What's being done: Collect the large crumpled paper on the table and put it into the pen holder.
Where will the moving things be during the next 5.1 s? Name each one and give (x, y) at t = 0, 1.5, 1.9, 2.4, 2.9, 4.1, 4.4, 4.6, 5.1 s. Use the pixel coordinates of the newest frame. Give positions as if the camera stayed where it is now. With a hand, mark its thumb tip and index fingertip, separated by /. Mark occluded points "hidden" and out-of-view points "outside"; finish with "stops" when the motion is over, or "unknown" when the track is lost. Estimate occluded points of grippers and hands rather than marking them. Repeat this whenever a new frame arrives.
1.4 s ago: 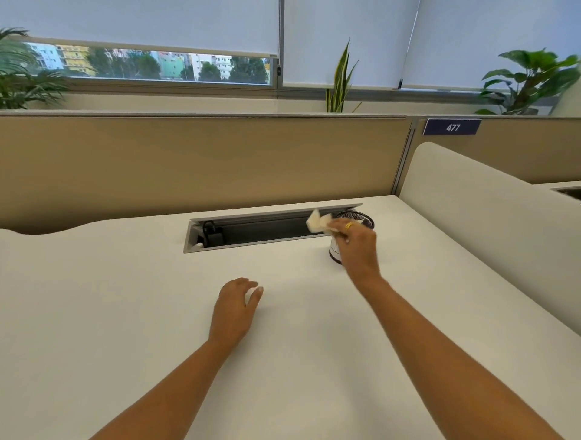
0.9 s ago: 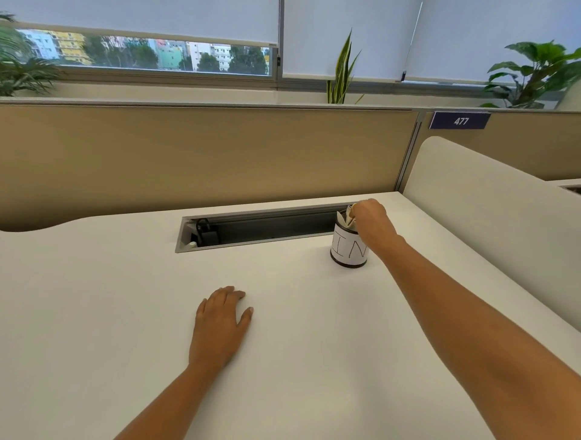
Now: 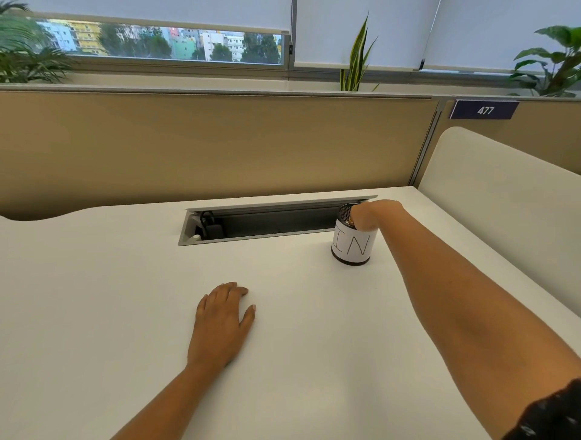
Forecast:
pale pink crumpled paper ball: hidden outside outside outside outside (320, 282) (357, 214) (360, 209) hidden
left hand: (249, 303)/(245, 288) (167, 416)/(163, 372) outside outside outside (226, 348)/(232, 334) (234, 318)/(229, 299) (236, 314)/(231, 294) (236, 314)/(231, 294)
right hand: (360, 220)/(357, 217) (215, 373)/(229, 338) (139, 426)/(159, 376) (139, 431)/(157, 381) (134, 433)/(153, 385) (324, 296)/(325, 276) (366, 214)/(368, 208) (370, 206)/(369, 202) (341, 209)/(352, 224)

